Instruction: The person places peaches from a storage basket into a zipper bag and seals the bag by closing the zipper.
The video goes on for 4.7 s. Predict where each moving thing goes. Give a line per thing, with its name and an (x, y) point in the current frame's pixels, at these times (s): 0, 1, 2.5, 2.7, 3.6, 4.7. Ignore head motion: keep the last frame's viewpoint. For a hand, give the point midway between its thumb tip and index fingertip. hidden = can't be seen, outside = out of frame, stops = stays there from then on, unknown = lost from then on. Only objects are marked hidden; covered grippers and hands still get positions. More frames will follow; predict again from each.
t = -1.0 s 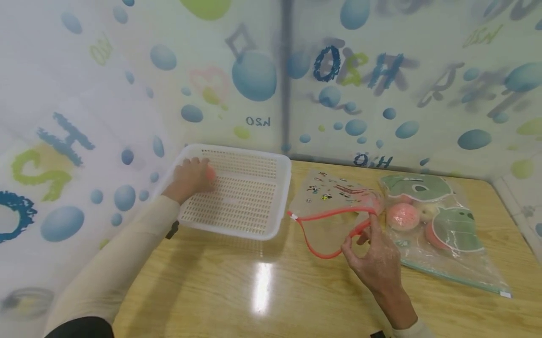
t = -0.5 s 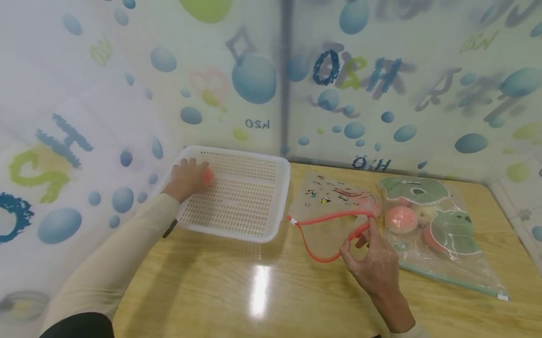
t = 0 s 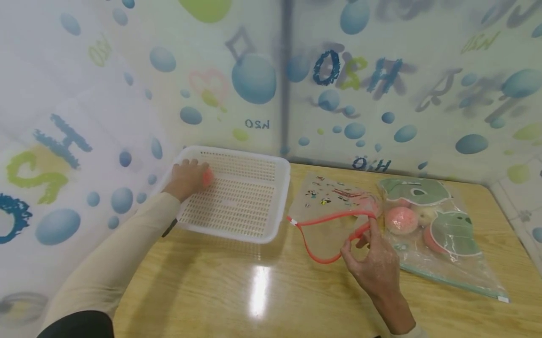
pink and yellow peach: (206, 177) (199, 194) (225, 194) (228, 196) (241, 203) (266, 220)
left hand: (201, 175) (194, 192) (222, 198) (225, 199) (238, 208) (265, 222)

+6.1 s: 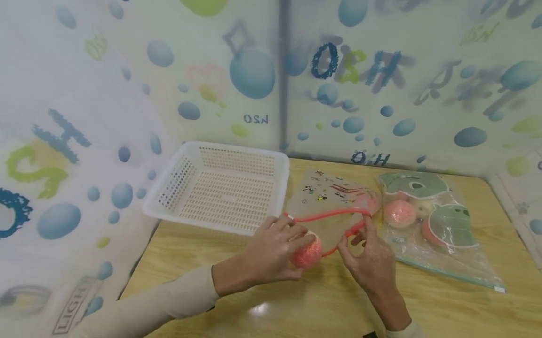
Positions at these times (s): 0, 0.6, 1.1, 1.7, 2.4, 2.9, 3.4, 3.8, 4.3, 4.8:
pink and yellow peach: (307, 250) (318, 245) (319, 211) (325, 206) stops
clear cartoon-print bag with red zipper: (333, 208) (334, 210) (336, 211) (337, 211) (338, 211) (341, 210) (344, 212) (352, 213) (355, 212) (359, 209)
left hand: (304, 255) (310, 245) (294, 235) (285, 231) (283, 214) (287, 214) (290, 212) (289, 209) (285, 202) (283, 198)
right hand: (347, 228) (345, 234) (353, 227) (356, 225) (359, 224) (366, 224) (381, 224) (396, 220) (407, 219) (415, 216)

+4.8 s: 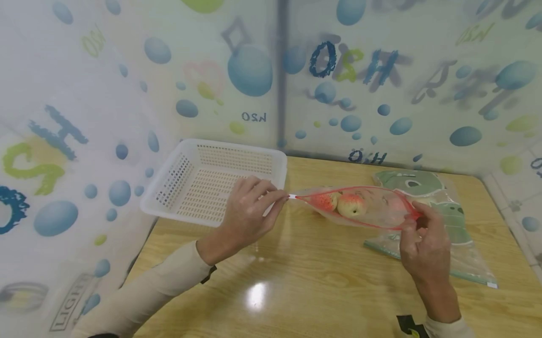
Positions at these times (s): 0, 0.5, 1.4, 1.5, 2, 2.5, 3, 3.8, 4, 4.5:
left hand: (281, 196) (283, 196) (295, 206) (297, 208) (302, 212) (303, 213) (302, 213) (296, 213) stops
right hand: (411, 214) (414, 213) (330, 200) (320, 203) (303, 212) (305, 211) (306, 210) (312, 211) stops

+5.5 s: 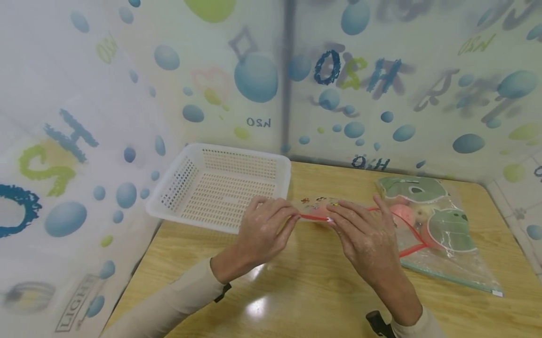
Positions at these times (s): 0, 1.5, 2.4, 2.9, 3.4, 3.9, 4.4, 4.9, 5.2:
clear cartoon-print bag with red zipper: (356, 215) (349, 215) (345, 215) stops
left hand: (294, 215) (284, 212) (280, 210) (278, 210) (277, 210) (275, 210) (274, 208) stops
right hand: (325, 217) (333, 217) (340, 216) (345, 219) (349, 219) (354, 219) (359, 221) stops

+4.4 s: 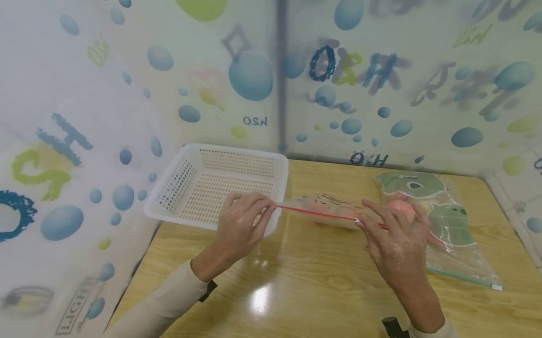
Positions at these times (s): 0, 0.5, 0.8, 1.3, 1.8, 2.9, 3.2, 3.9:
right hand: (354, 218) (357, 219) (359, 219) (364, 220) (370, 221) (385, 221) (389, 221) (401, 224)

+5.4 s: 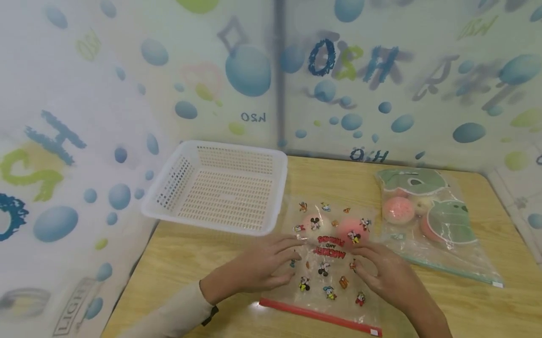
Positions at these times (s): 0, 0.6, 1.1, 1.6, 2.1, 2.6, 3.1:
pink and yellow peach: (318, 228) (317, 225) (317, 209) (320, 194) (321, 189) (320, 185) (319, 185)
clear cartoon-print bag with red zipper: (328, 264) (328, 258) (329, 239) (330, 220) (331, 213) (331, 209) (331, 209)
left hand: (292, 270) (308, 277) (314, 255) (320, 235) (322, 227) stops
right hand: (348, 261) (341, 267) (340, 250) (339, 232) (341, 224) stops

